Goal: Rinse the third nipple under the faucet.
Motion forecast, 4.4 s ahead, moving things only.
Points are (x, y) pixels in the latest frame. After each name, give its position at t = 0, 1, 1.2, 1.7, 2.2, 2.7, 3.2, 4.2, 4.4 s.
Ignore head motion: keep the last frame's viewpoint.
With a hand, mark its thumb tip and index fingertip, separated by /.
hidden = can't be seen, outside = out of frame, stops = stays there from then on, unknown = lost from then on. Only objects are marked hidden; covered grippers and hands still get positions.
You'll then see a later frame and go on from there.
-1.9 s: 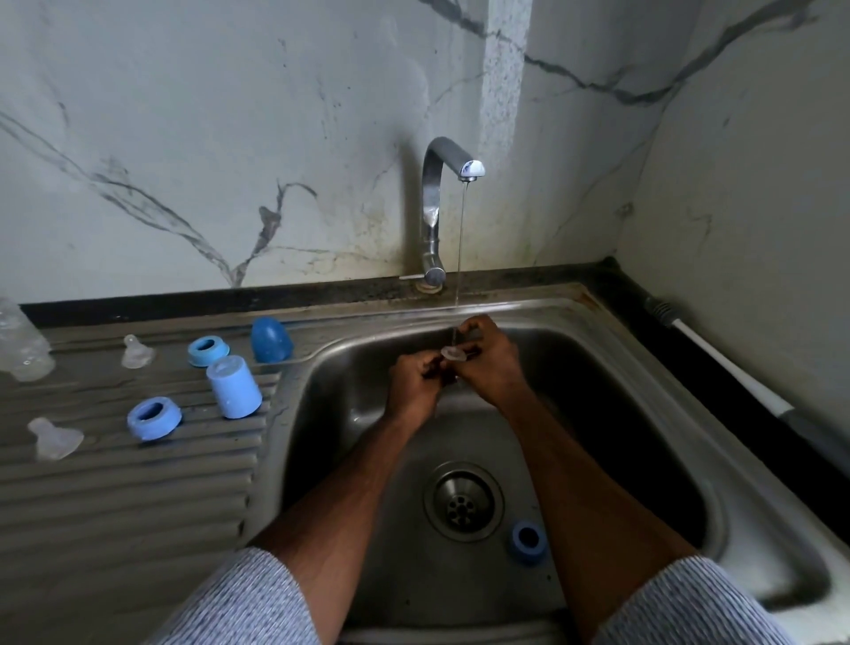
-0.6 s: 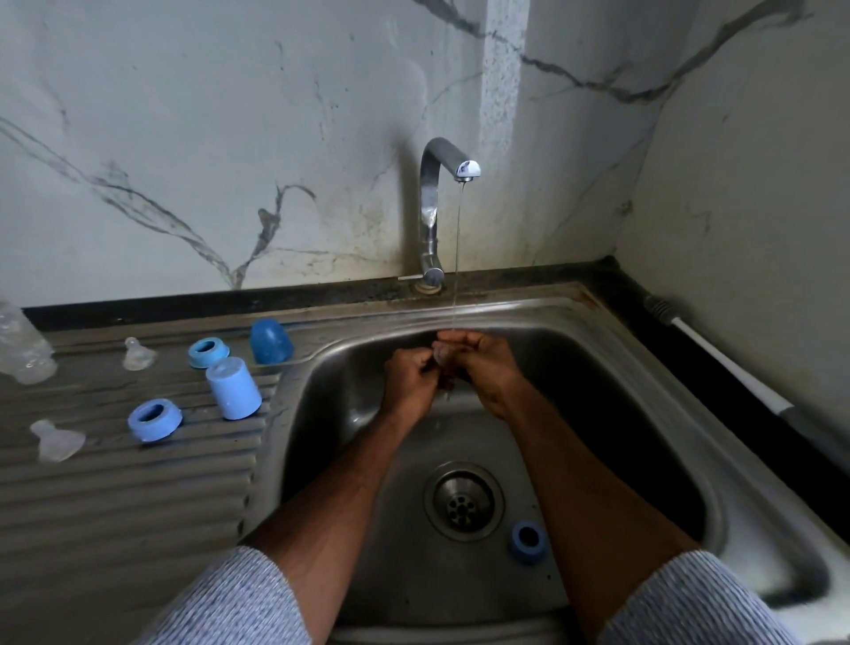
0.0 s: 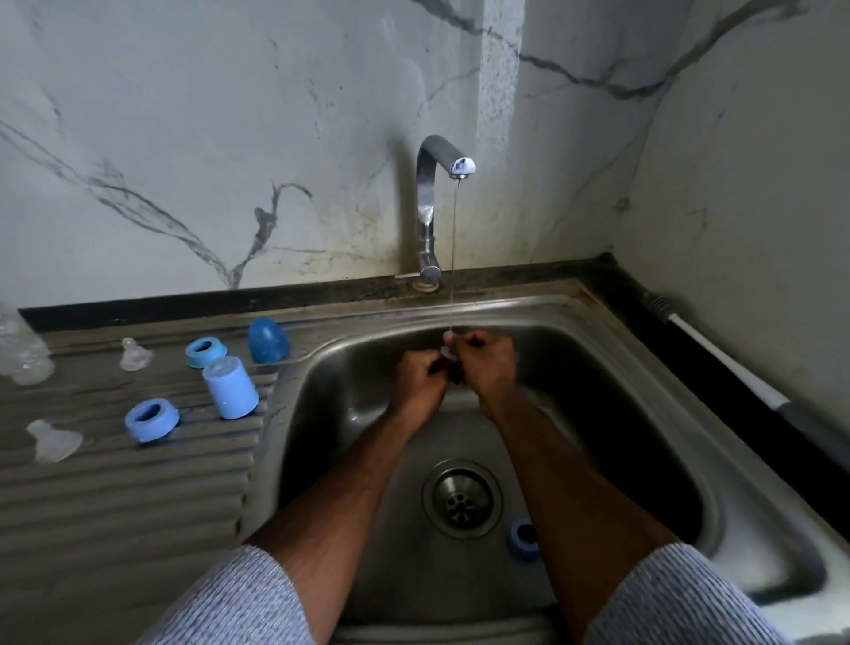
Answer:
wide clear bottle nipple: (449, 351) (451, 344) (450, 349) (445, 365) (454, 361) (442, 368) (437, 359) outside outside
left hand: (451, 359)/(459, 372) (427, 375)/(434, 372) (434, 378)/(435, 380) (433, 380)/(442, 376) (449, 372)/(448, 360) (430, 380)/(440, 368) (370, 405)/(376, 391) outside outside
right hand: (444, 339)/(447, 344) (438, 356)/(452, 334) (443, 359)/(450, 339) (439, 365)/(444, 357) (455, 354)/(448, 360) (437, 372)/(437, 369) (431, 359)/(435, 357) outside outside

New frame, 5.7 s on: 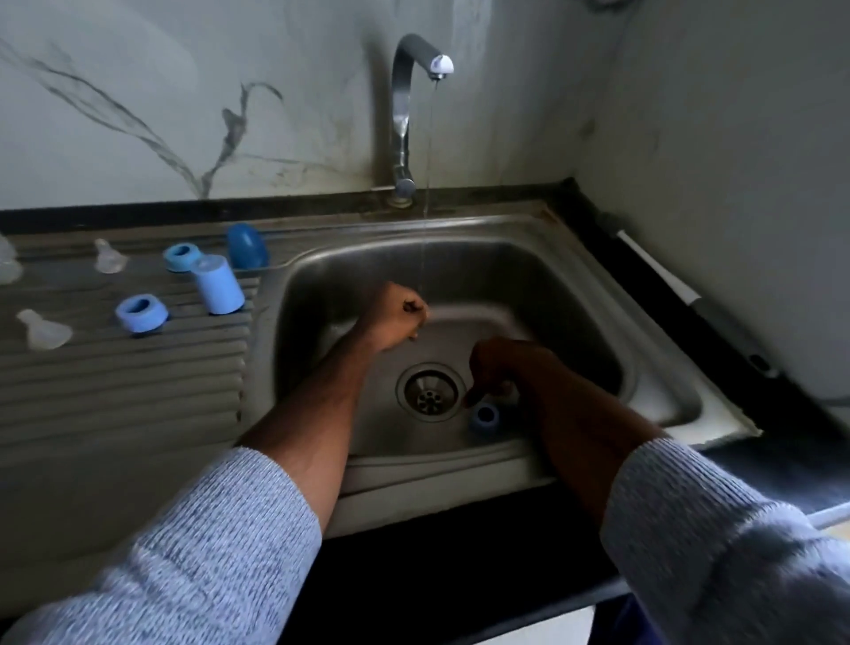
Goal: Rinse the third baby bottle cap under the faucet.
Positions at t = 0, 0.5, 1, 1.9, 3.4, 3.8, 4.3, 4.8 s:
blue bottle screw ring: (486, 418) (456, 355) (427, 272) (415, 274) (410, 258) (409, 258) (417, 259) (417, 257)
left hand: (416, 317)/(420, 321) (413, 308)/(419, 307) (411, 297)/(421, 294) (414, 298)/(415, 275) (407, 262)/(412, 249) (400, 255)/(416, 250) (408, 271)/(417, 260) (415, 278)/(419, 259)
right hand: (463, 404)/(493, 394) (449, 368)/(458, 352) (428, 284)/(428, 262) (405, 276)/(410, 279) (434, 226)/(414, 243) (420, 235)/(408, 246) (416, 266)/(411, 256) (419, 261)/(409, 263)

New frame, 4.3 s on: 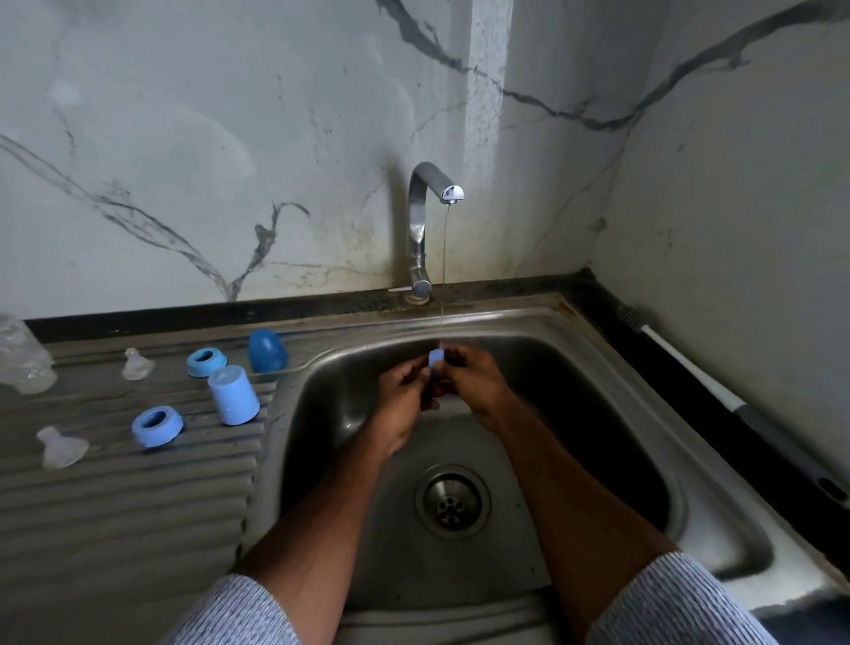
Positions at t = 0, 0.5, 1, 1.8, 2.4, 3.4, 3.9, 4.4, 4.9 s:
left hand: (427, 371)/(436, 360) (434, 379)/(438, 360) (431, 373)/(432, 350) (437, 360)/(432, 337) (414, 346)/(437, 346) (421, 348)/(437, 356) (424, 355)/(424, 337) (438, 378)/(442, 388) (425, 355)/(427, 337)
right hand: (435, 366)/(429, 356) (438, 362)/(427, 366) (449, 354)/(437, 356) (433, 361)/(430, 346) (435, 351)/(421, 338) (447, 349)/(440, 343) (438, 354)/(429, 351) (450, 356)/(444, 361) (446, 352)/(433, 353)

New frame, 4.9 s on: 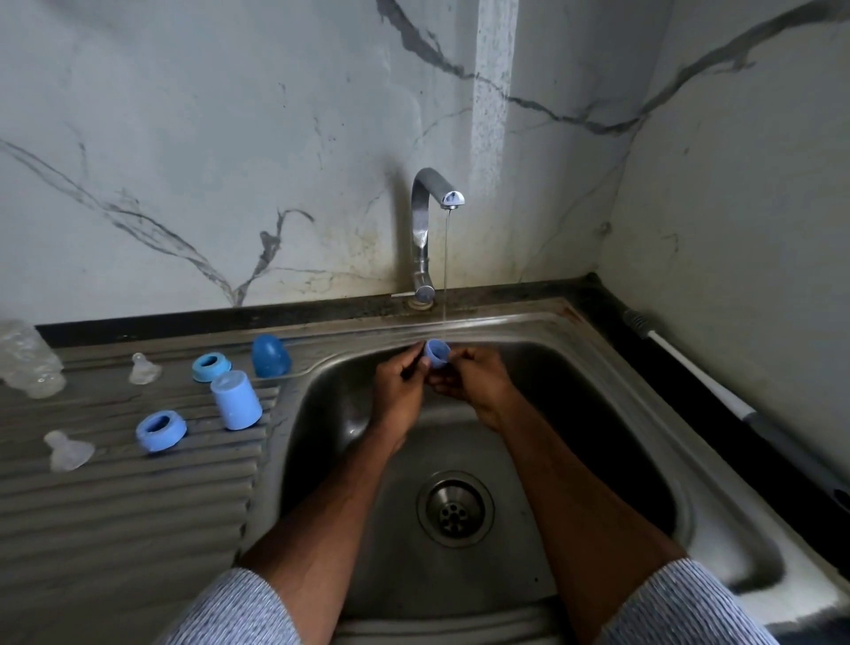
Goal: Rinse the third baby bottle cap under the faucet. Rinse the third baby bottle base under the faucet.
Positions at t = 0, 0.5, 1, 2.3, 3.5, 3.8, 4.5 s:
blue bottle screw ring: (437, 352) (441, 364) (397, 384) (51, 612) stops
light blue bottle cap: hidden hidden hidden (583, 542) (432, 377) (428, 364) (435, 364)
left hand: (427, 361)/(429, 342) (417, 391)/(421, 371) (261, 427)/(273, 436) (416, 417)/(415, 427) (442, 379)/(432, 374) (447, 367)/(437, 360) (452, 367)/(438, 351)
right hand: (449, 357)/(436, 358) (440, 366)/(448, 361) (389, 398)/(391, 382) (468, 449)/(466, 421) (438, 363)/(437, 360) (439, 351)/(427, 347) (442, 347)/(438, 351)

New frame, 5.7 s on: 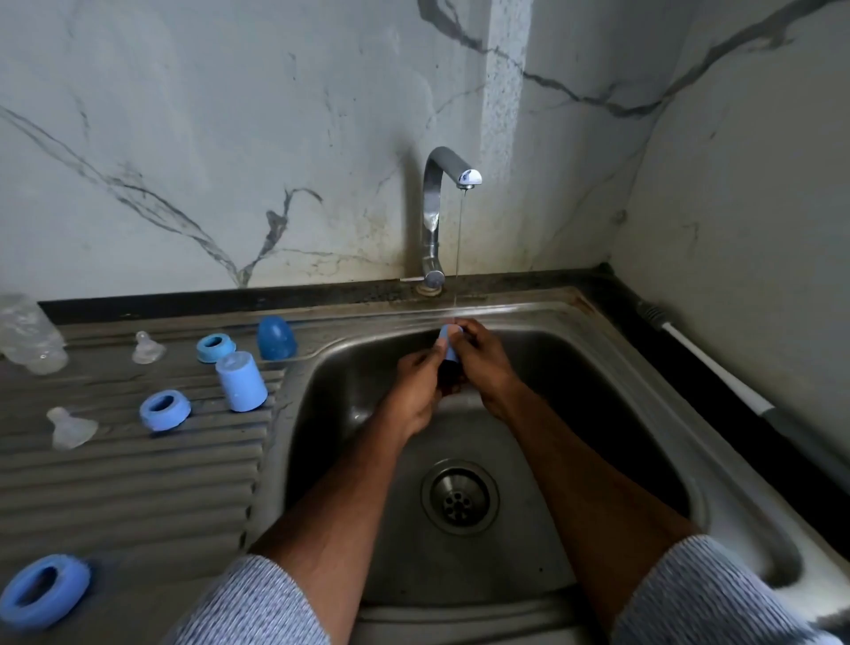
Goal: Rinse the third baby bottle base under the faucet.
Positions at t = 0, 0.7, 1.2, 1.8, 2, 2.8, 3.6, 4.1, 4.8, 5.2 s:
light blue bottle cap: (449, 342) (451, 336) (456, 334) (452, 332) (450, 339) (446, 347) (447, 387) (445, 362) (452, 361) (455, 359)
left hand: (445, 340)/(460, 347) (430, 335)/(458, 341) (437, 339)/(458, 340) (457, 351)/(447, 323) (454, 348)/(446, 326) (445, 364)/(442, 334) (421, 382)/(425, 370) (429, 381)/(442, 381) (434, 367)/(439, 347) (412, 321)/(401, 303)
right hand: (450, 331)/(443, 324) (454, 327)/(448, 319) (448, 330)/(447, 314) (464, 336)/(448, 346) (467, 322)/(455, 327) (446, 358)/(456, 342) (430, 385)/(454, 382) (441, 375)/(452, 363) (443, 383)/(450, 358) (448, 383)/(458, 349)

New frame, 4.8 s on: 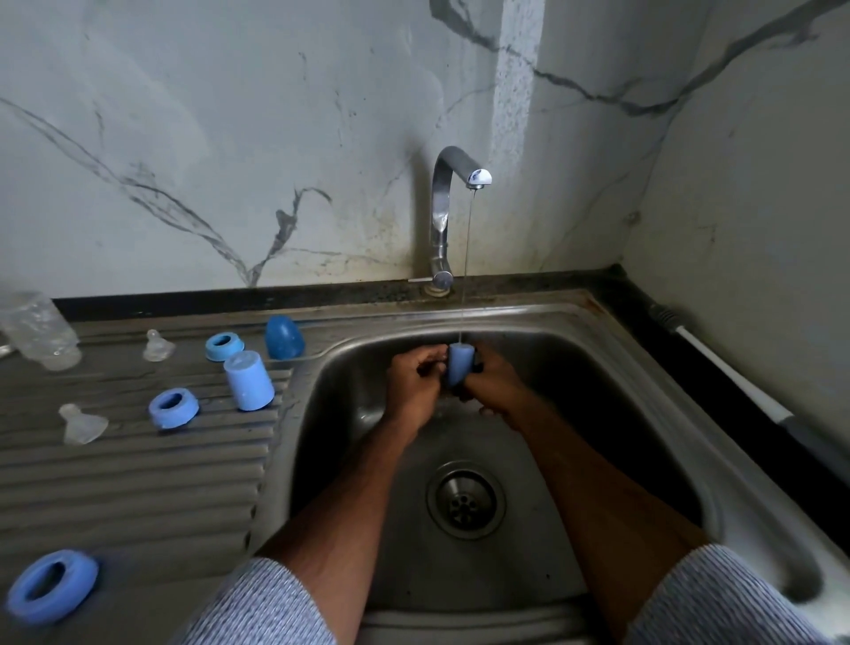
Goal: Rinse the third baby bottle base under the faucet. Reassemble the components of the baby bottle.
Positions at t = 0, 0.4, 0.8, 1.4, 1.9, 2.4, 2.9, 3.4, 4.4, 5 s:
light blue bottle cap: (460, 363) (462, 360) (457, 350) (318, 402) (183, 531) (182, 538) stops
small clear bottle nipple: (157, 347) (157, 347) (157, 347) (157, 347) (157, 347) (157, 347) (157, 347) (156, 344) (275, 272) (387, 385)
turquoise bottle screw ring: (224, 346) (224, 346) (224, 346) (224, 346) (224, 346) (224, 346) (224, 346) (223, 351) (367, 323) (399, 365)
chrome faucet lever: (420, 279) (420, 279) (435, 257) stops
left hand: (441, 368)/(446, 349) (419, 322)/(409, 303) (441, 272)/(446, 254) (211, 379)/(221, 389) (45, 450)/(65, 459) (72, 415)/(87, 416) (92, 352)/(94, 347) (137, 346)/(140, 310) (257, 251)/(259, 257) (383, 358)/(396, 371)
right hand: (450, 385)/(457, 360) (455, 385)/(466, 351) (449, 374)/(462, 337) (327, 443)/(321, 382) (188, 578)/(191, 493) (123, 434)/(167, 427) (192, 341)/(202, 318) (223, 361)/(215, 333) (353, 338)/(360, 304) (402, 379)/(396, 357)

